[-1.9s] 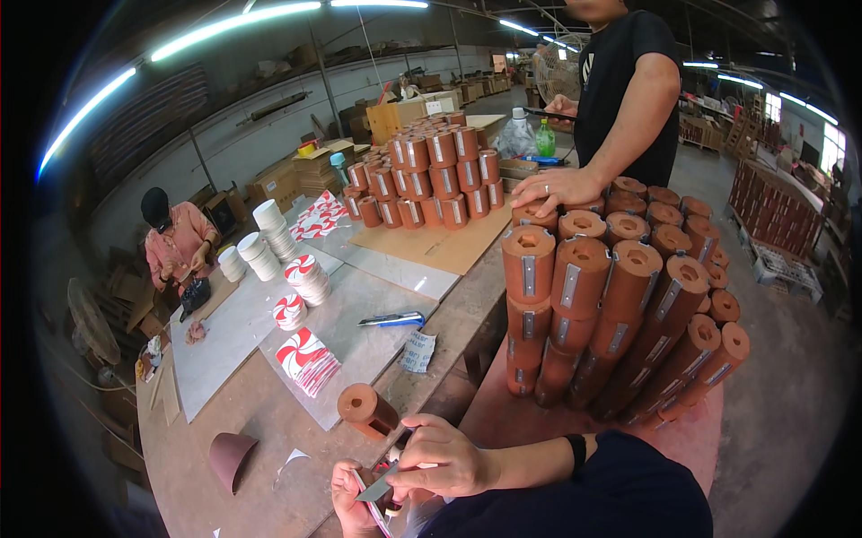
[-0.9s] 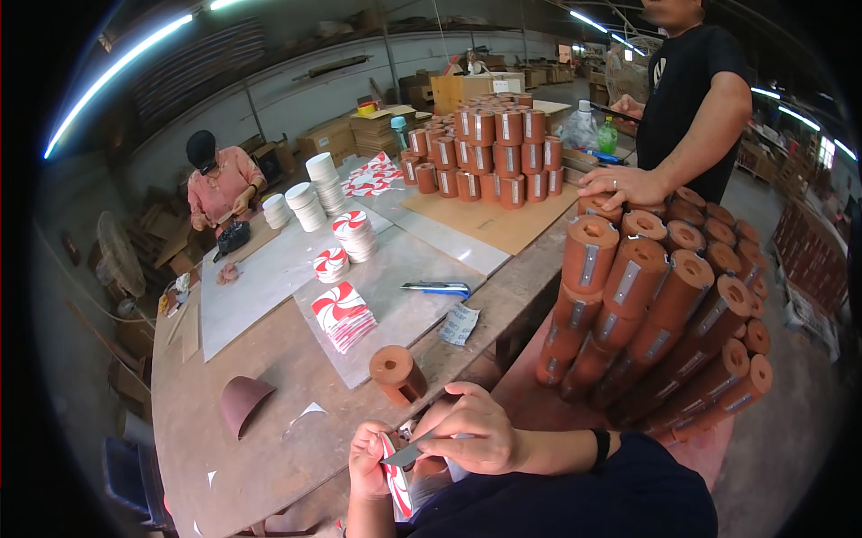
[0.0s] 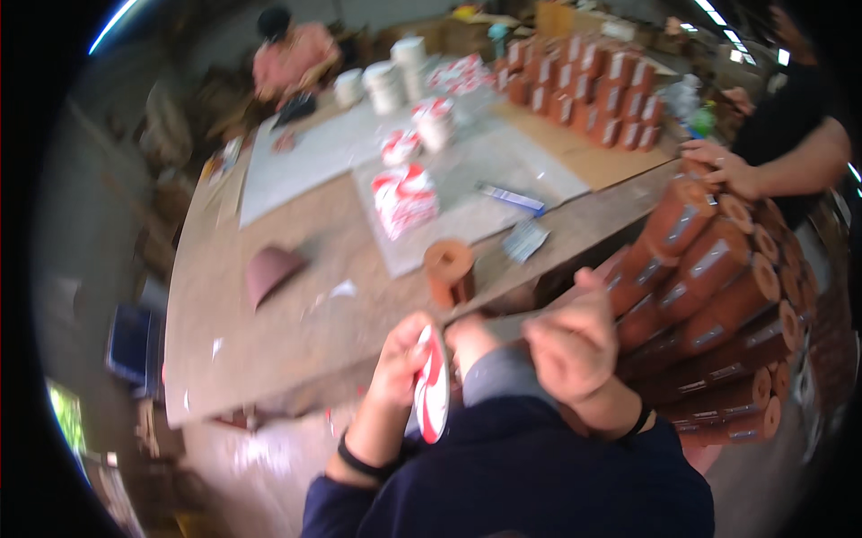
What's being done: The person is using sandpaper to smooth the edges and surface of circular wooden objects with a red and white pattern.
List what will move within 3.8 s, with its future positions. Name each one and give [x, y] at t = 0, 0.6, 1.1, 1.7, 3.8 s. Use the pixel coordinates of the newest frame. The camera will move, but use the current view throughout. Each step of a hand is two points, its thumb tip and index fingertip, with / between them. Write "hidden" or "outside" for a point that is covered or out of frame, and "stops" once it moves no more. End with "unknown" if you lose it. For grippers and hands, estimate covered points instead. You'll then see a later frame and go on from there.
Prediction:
red and white swirl wooden disc: [431, 383] [430, 387] [431, 389] [430, 394] [433, 407]
bare gray metal blade: [461, 374] [473, 387] [482, 361] [470, 379] [485, 366]
left hand: [418, 348]/[429, 339] [419, 348]/[428, 343] [421, 348]/[428, 342] [425, 354]/[425, 351] [432, 377]/[437, 362]
right hand: [533, 330]/[527, 332] [490, 386]/[475, 390] [501, 361]/[488, 359] [489, 381]/[474, 380] [497, 371]/[487, 367]

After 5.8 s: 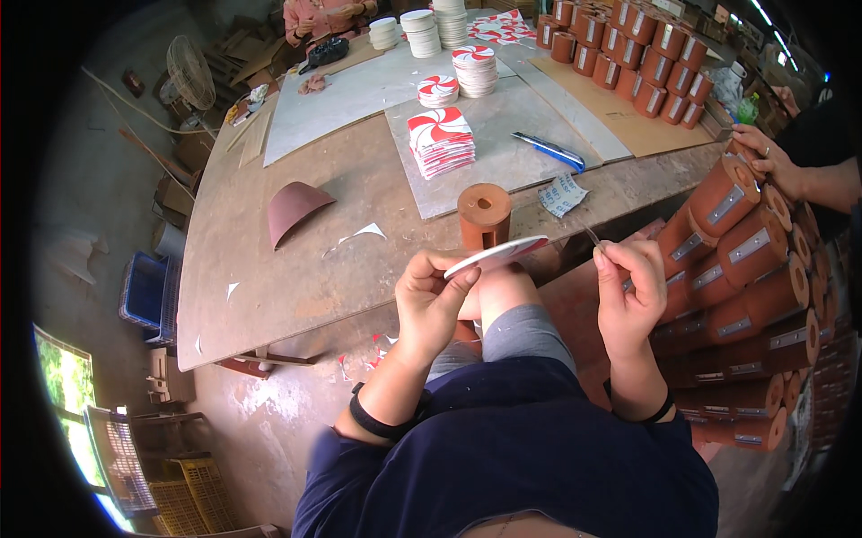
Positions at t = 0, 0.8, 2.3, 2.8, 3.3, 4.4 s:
red and white swirl wooden disc: [496, 256] [490, 253] [498, 257] [496, 258] [499, 258] [458, 291]
bare gray metal blade: [594, 238] [591, 233] [514, 269] [512, 274] [519, 262] [535, 263]
left hand: [473, 274]/[464, 267] [474, 274]/[472, 256] [488, 286]/[485, 268] [488, 289]/[482, 282] [492, 286]/[484, 283] [442, 256]/[467, 224]
right hand: [603, 257]/[606, 246] [601, 252]/[606, 241] [529, 284]/[526, 273] [527, 289]/[518, 280] [529, 283]/[523, 269] [554, 273]/[558, 264]

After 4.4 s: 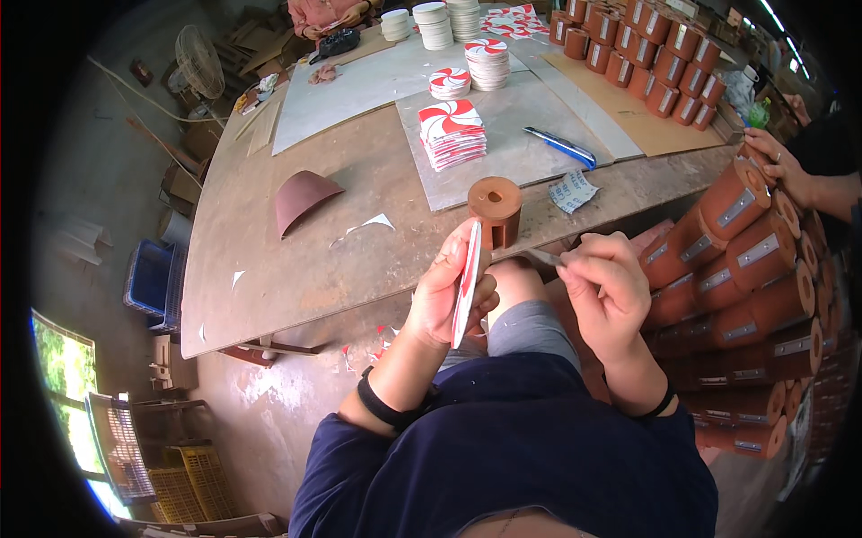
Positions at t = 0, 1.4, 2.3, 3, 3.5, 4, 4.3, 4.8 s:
red and white swirl wooden disc: [467, 284] [470, 315] [475, 336] [474, 331] [476, 339] [475, 342] [476, 348] [476, 352]
bare gray metal blade: [547, 258] [526, 289] [528, 294] [530, 322] stops
left hand: [452, 248]/[479, 216] [465, 256]/[482, 264] [480, 275]/[487, 280] [476, 276]/[487, 277] [480, 282]/[483, 289] [474, 294]/[486, 290] [476, 301]/[487, 295] [475, 303]/[485, 301]
right hand: [566, 269]/[570, 261] [541, 303]/[539, 287] [545, 310]/[536, 302] [546, 331]/[537, 326] [551, 334]/[540, 326] [548, 335]/[538, 322] [547, 328]/[537, 323] [547, 337]/[539, 327]

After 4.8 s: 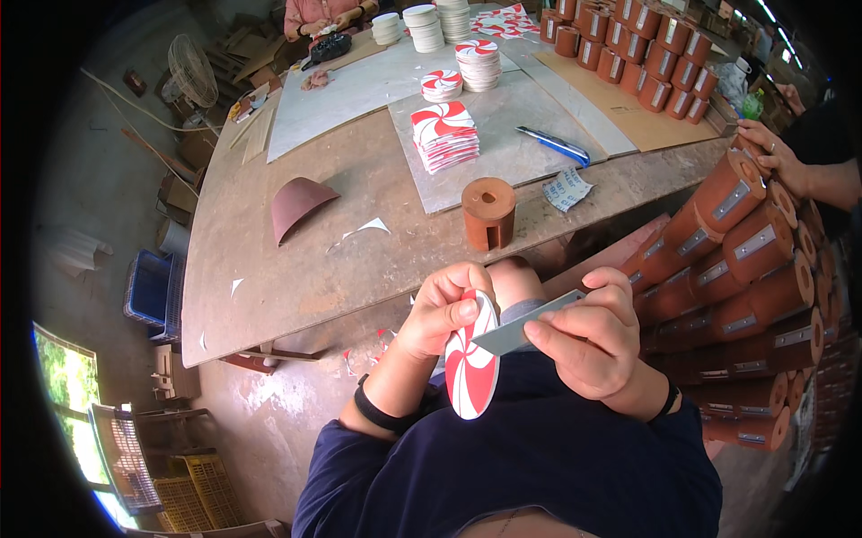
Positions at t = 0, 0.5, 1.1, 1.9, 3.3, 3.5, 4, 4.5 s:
red and white swirl wooden disc: [471, 354] [472, 355] [473, 359] [466, 363] [477, 235] [473, 234] [479, 252] [477, 309]
bare gray metal blade: [525, 324] [526, 328] [525, 325] [537, 308] [603, 233] [603, 233] [597, 236] [547, 299]
left hand: [468, 305]/[480, 303] [468, 307]/[477, 304] [470, 310]/[477, 310] [465, 311]/[473, 308] [463, 256]/[462, 223] [458, 253]/[451, 217] [458, 251]/[451, 215] [456, 243]/[477, 239]
right hand: [542, 337]/[533, 327] [542, 341]/[532, 332] [540, 332]/[529, 330] [556, 310]/[548, 312] [608, 251]/[616, 242] [608, 251]/[615, 243] [603, 255]/[610, 248] [564, 303]/[558, 300]

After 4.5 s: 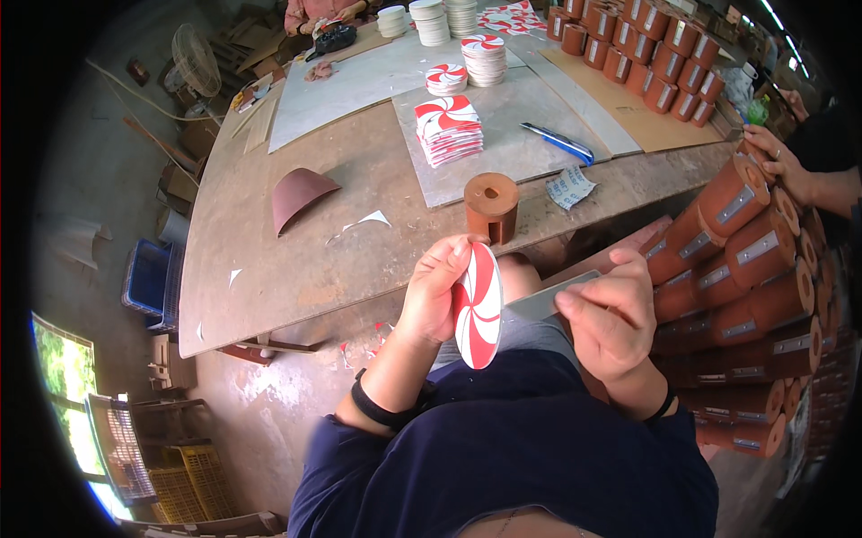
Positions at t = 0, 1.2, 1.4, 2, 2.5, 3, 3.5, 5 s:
red and white swirl wooden disc: [477, 305] [508, 266] [498, 266] [494, 245] [496, 252] [493, 261] [493, 264] [491, 272]
bare gray metal blade: [548, 297] [574, 248] [579, 245] [554, 262] [552, 260] [548, 277] [548, 274] [558, 268]
left hand: [457, 238]/[479, 234] [479, 251]/[488, 224] [474, 247]/[492, 225] [474, 244]/[492, 226] [470, 254]/[495, 231] [468, 243]/[505, 237] [472, 245]/[506, 237] [470, 249]/[490, 227]
right hand: [566, 302]/[560, 298] [581, 261]/[590, 254] [587, 262]/[596, 253] [574, 278]/[566, 267] [568, 278]/[563, 267] [548, 299]/[550, 284] [545, 296]/[551, 281] [554, 289]/[560, 274]

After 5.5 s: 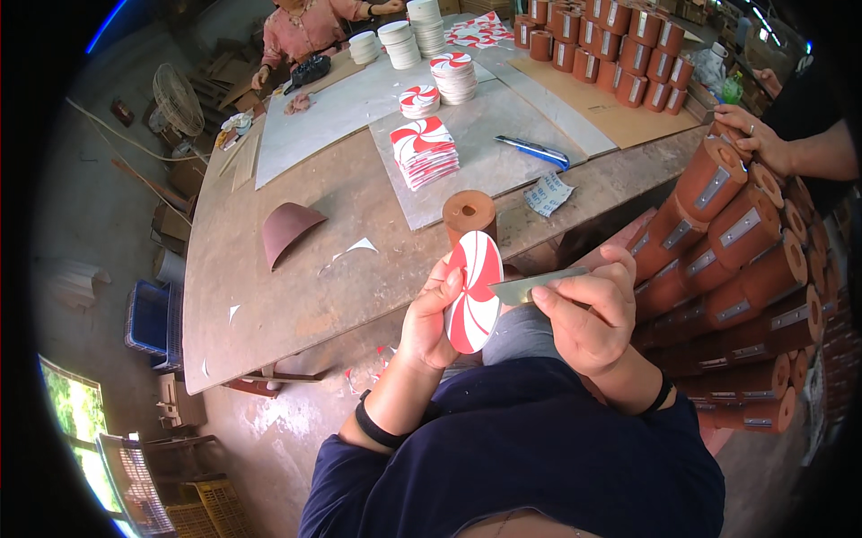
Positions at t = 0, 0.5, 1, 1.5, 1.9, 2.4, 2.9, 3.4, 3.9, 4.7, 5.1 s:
red and white swirl wooden disc: [473, 292] [474, 298] [472, 304] [474, 306] [479, 318] [473, 315] [468, 342] [433, 285] [409, 267] [402, 264] [402, 255]
bare gray metal blade: [536, 285] [532, 286] [533, 293] [534, 289] [534, 283] [533, 302] [543, 267] [565, 238] [548, 224] [483, 207] [492, 205]
left hand: [457, 273]/[475, 242] [459, 282]/[481, 245] [462, 277]/[483, 248] [463, 281]/[482, 250] [463, 293]/[480, 258] [454, 292]/[470, 252] [453, 322]/[460, 273] [431, 299]/[414, 290] [401, 279]/[387, 281] [379, 261]/[395, 248] [380, 263]/[395, 249]
right hand: [541, 302]/[540, 288] [526, 307]/[534, 293] [527, 314]/[532, 299] [527, 310]/[534, 294] [536, 306]/[537, 290] [537, 317]/[533, 306] [564, 279]/[562, 270] [563, 252]/[568, 238] [547, 224]/[548, 212] [492, 193]/[498, 189] [530, 209]/[540, 179]

